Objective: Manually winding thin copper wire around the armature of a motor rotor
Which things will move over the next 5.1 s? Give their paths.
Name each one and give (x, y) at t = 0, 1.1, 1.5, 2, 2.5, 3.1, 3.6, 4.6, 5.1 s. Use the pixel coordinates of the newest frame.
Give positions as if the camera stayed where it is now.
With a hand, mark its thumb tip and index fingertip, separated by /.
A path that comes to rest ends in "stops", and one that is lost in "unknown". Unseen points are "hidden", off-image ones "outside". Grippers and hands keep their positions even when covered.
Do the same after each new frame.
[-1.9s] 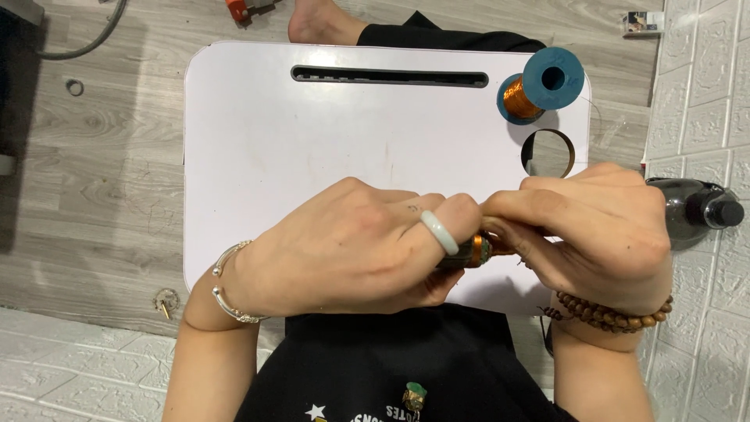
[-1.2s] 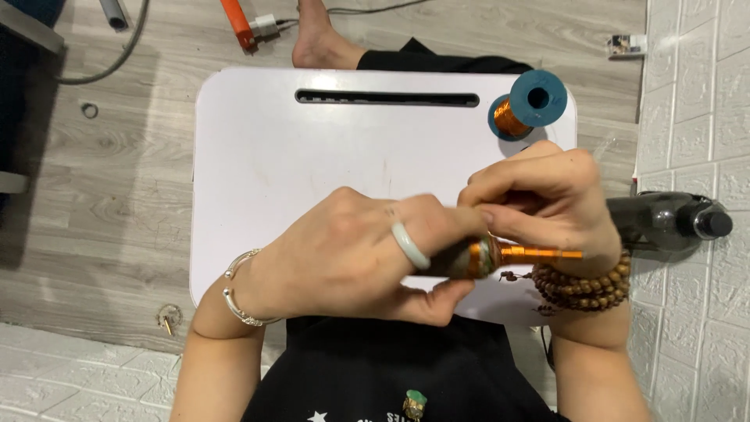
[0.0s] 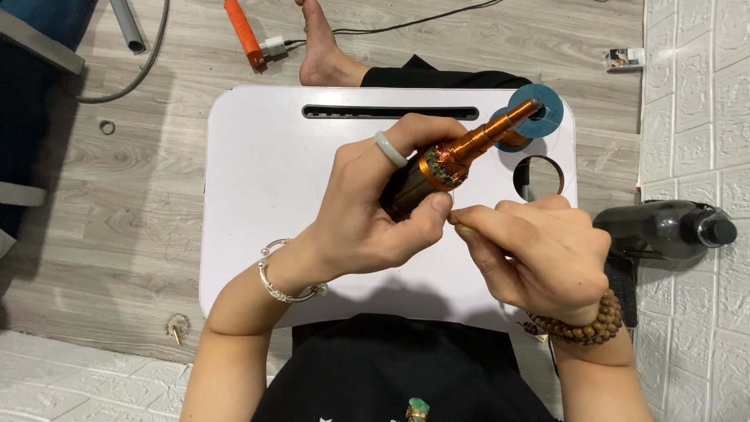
motor rotor with copper-coloured shaft: (443, 166) (453, 168) (450, 168) (458, 164) (463, 185) (460, 229) (461, 234) (480, 279) (486, 285)
thin copper wire strand: (452, 209) (461, 203) (466, 198) (469, 193) (465, 213) (471, 221) (472, 225) (475, 242) (471, 244)
left hand: (443, 208)/(465, 137) (451, 199)/(479, 143) (441, 199)/(475, 139) (445, 197)/(480, 127) (446, 216)/(459, 159) (443, 242)/(461, 204) (441, 249)/(443, 223) (459, 284)/(468, 254) (465, 283)/(477, 263)
right hand: (462, 220)/(458, 220) (469, 219)/(465, 220) (474, 209)/(470, 209) (475, 202)/(473, 205) (471, 222)/(478, 225) (470, 215)/(479, 220) (467, 226)/(482, 224) (483, 245)/(488, 237) (480, 240)/(481, 229)

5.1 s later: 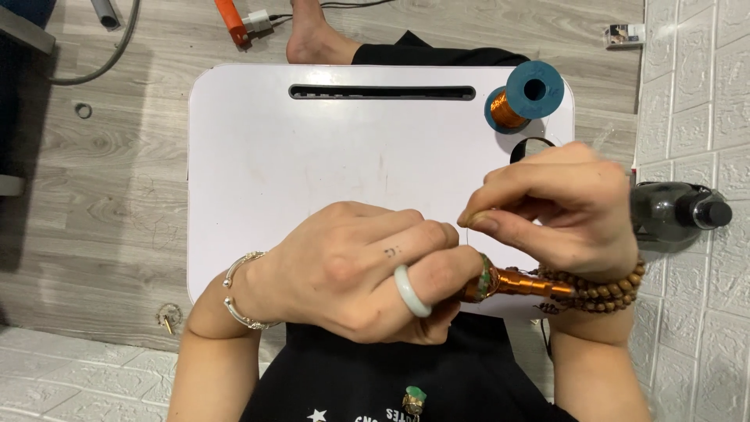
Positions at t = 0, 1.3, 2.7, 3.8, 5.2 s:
motor rotor with copper-coloured shaft: (480, 279) (459, 139) (457, 224) (466, 251) (461, 195)
thin copper wire strand: (465, 234) (463, 180) hidden hidden hidden
left hand: (459, 277)/(472, 257) (448, 171)/(462, 97) (452, 244)/(449, 206) (451, 271)/(463, 217) (457, 225)/(464, 158)
right hand: (474, 230)/(475, 218) (472, 189)/(472, 194) (462, 201)/(476, 201) (472, 206)/(481, 205) (462, 201)/(458, 175)

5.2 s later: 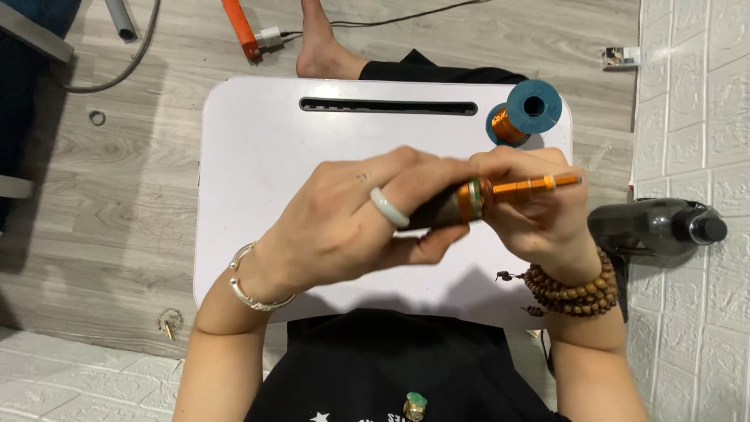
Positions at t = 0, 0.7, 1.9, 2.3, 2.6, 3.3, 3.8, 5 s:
motor rotor with copper-coloured shaft: (469, 200) (472, 166) (500, 187) (488, 191) (489, 219) (489, 251) (483, 170) (437, 166)
thin copper wire strand: hidden hidden hidden hidden hidden (525, 235) (514, 248) hidden
left hand: (463, 230)/(473, 165) (467, 190)/(456, 133) (483, 179)/(490, 157) (485, 207)/(475, 161) (483, 256)/(490, 179) (478, 274)/(477, 223) (473, 204)/(493, 139) (433, 196)/(447, 139)
right hand: (467, 208)/(465, 182) (516, 194)/(546, 78) (492, 221)/(508, 154) (500, 219)/(491, 134) (506, 177)/(482, 153) (545, 229)/(552, 215) (560, 321)/(559, 298) (540, 202)/(567, 85)

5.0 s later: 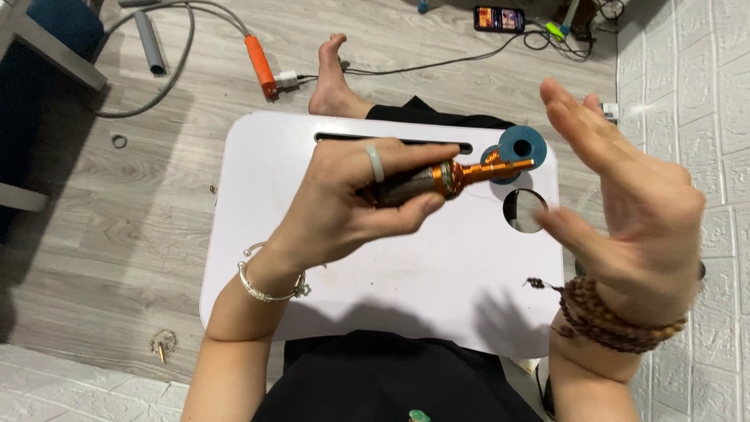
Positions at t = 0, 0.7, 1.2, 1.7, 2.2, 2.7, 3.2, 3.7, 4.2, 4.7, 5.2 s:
motor rotor with copper-coloured shaft: (443, 179) (449, 196) (448, 167) (443, 146) (452, 153) (444, 196) (451, 246) (458, 260) (463, 253) (468, 253) (470, 246)
thin copper wire strand: hidden hidden (483, 203) (452, 173) (461, 185) (460, 206) (458, 225) (465, 234) (475, 234) hidden hidden
left hand: (438, 207)/(452, 156) (442, 230)/(463, 168) (447, 192)/(462, 141) (443, 167)/(454, 120) (449, 171)/(462, 129) (428, 216)/(460, 183) (426, 270)/(416, 249) (435, 284)/(410, 255) (445, 270)/(425, 244) (451, 259)/(455, 224) (451, 242)/(458, 208)
right hand: (532, 218)/(554, 117) (477, 211)/(467, 160) (455, 187)/(504, 140) (462, 186)/(457, 176) (476, 190)/(468, 189) (467, 183)/(469, 188) (465, 231)/(463, 218) (471, 237)/(472, 225) (481, 238)/(482, 226) stops

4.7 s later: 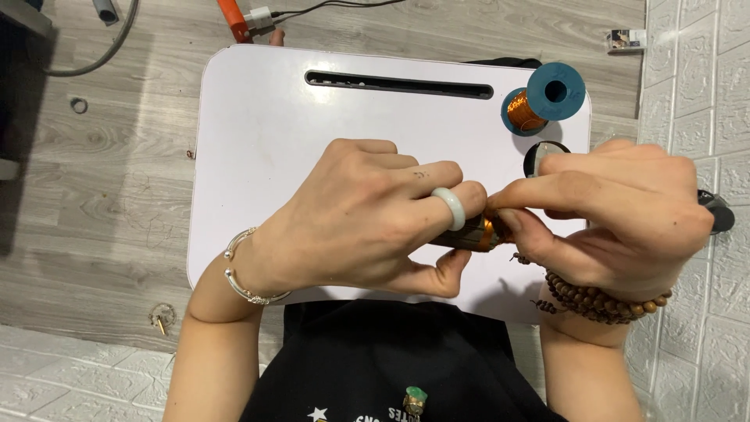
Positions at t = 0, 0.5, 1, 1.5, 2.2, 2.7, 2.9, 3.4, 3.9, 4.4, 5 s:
motor rotor with copper-coloured shaft: (478, 232) (481, 223) (488, 239) (498, 250) (513, 267) (512, 245) (500, 190) (450, 127) (438, 113) (437, 129) (438, 141)
thin copper wire strand: hidden hidden hidden hidden (486, 230) (480, 198) (477, 185) (471, 154) (467, 153) (461, 175) (467, 186)
left hand: (458, 238)/(464, 200) (458, 218)/(468, 180) (476, 220)/(479, 191) (499, 222)/(470, 221) (493, 245)/(490, 248) (489, 239)/(500, 220) (487, 210)/(484, 160) (445, 180)/(483, 72) (429, 150)/(462, 57) (440, 173)/(460, 86) (441, 187)/(475, 94)
right hand: (495, 212)/(504, 201) (493, 208)/(501, 197) (493, 206)/(504, 202) (493, 223)/(504, 207) (497, 219)/(495, 218) (490, 202)/(494, 194) (493, 177)/(495, 162) (483, 152)/(483, 150) (483, 171)/(483, 172) (471, 192)/(473, 192) (484, 225)/(486, 213)

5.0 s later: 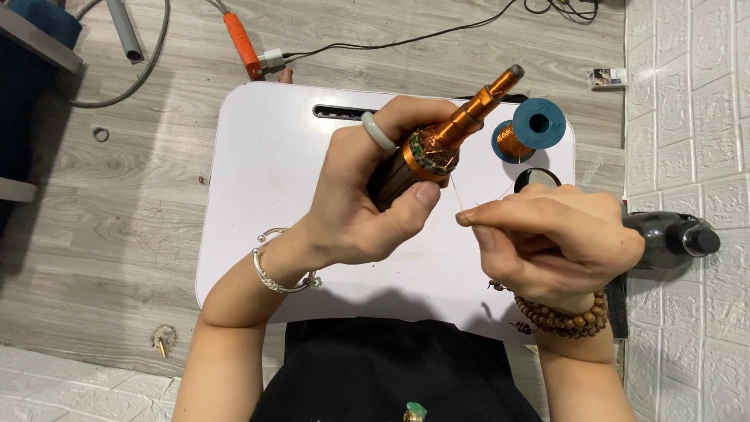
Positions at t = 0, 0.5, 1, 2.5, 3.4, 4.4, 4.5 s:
motor rotor with copper-coloured shaft: (429, 154) (433, 148) (435, 153) (461, 157) (483, 176) (488, 190) (490, 193)
thin copper wire strand: (457, 196) (451, 199) (454, 194) (474, 192) (482, 203) hidden hidden
left hand: (433, 193)/(458, 114) (437, 190)/(462, 113) (433, 189)/(467, 118) (465, 192)/(484, 117) (449, 194)/(505, 138) (422, 223)/(497, 142) (406, 234)/(503, 147)
right hand: (474, 231)/(473, 218) (463, 223)/(461, 209) (471, 229)/(467, 214) (486, 210)/(489, 197) (499, 210)/(505, 193) (506, 229)/(513, 208) (506, 233)/(510, 208)

